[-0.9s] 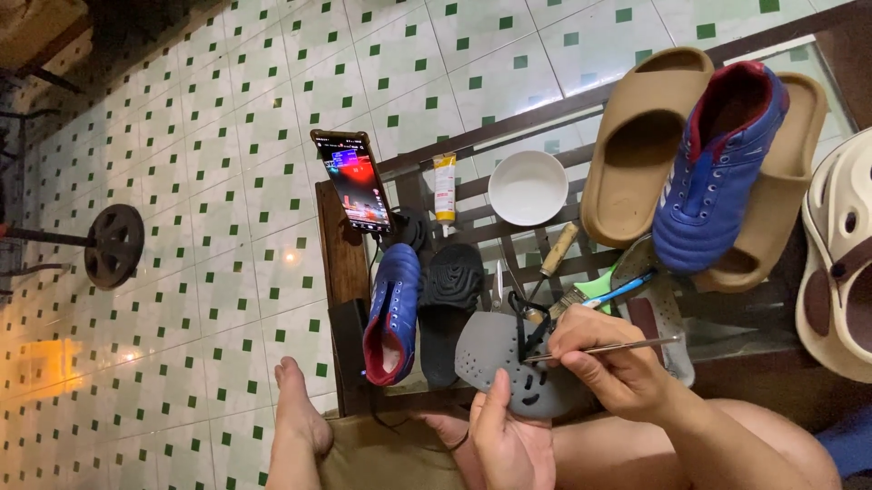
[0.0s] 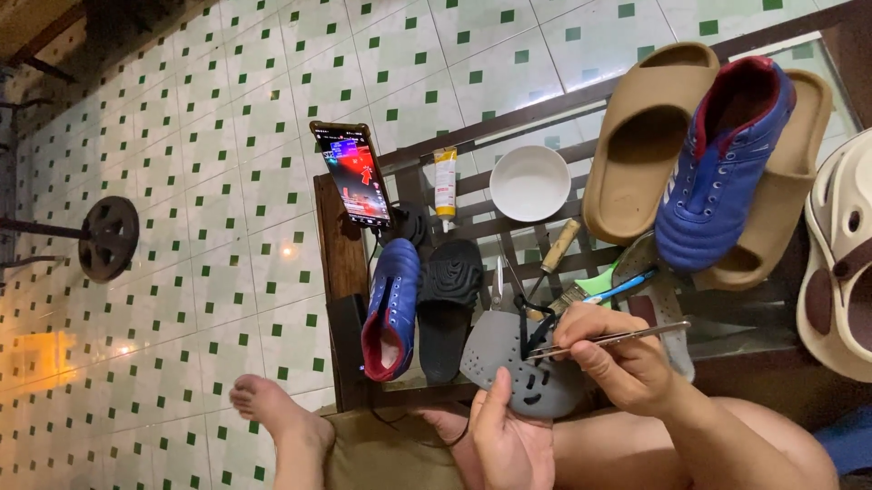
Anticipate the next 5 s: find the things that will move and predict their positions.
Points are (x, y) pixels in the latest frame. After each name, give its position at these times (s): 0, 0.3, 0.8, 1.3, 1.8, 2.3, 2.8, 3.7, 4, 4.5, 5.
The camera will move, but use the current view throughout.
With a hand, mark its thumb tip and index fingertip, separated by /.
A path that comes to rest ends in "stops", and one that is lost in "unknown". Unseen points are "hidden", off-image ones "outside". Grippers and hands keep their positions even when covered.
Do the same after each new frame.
left hand: (497, 379)/(515, 359) (498, 380)/(514, 363) (500, 384)/(516, 374) (495, 384)/(511, 369) (498, 385)/(515, 380) (493, 382)/(513, 375) (498, 384)/(514, 369) stops

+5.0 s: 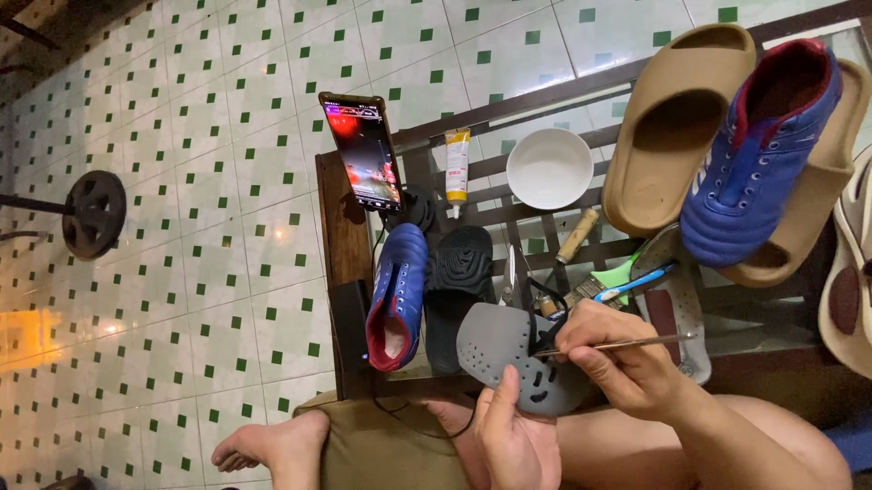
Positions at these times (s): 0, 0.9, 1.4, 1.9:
right hand: (570, 354)/(568, 356) (581, 341)/(572, 347) (578, 350)/(568, 350) (589, 344)/(575, 341)

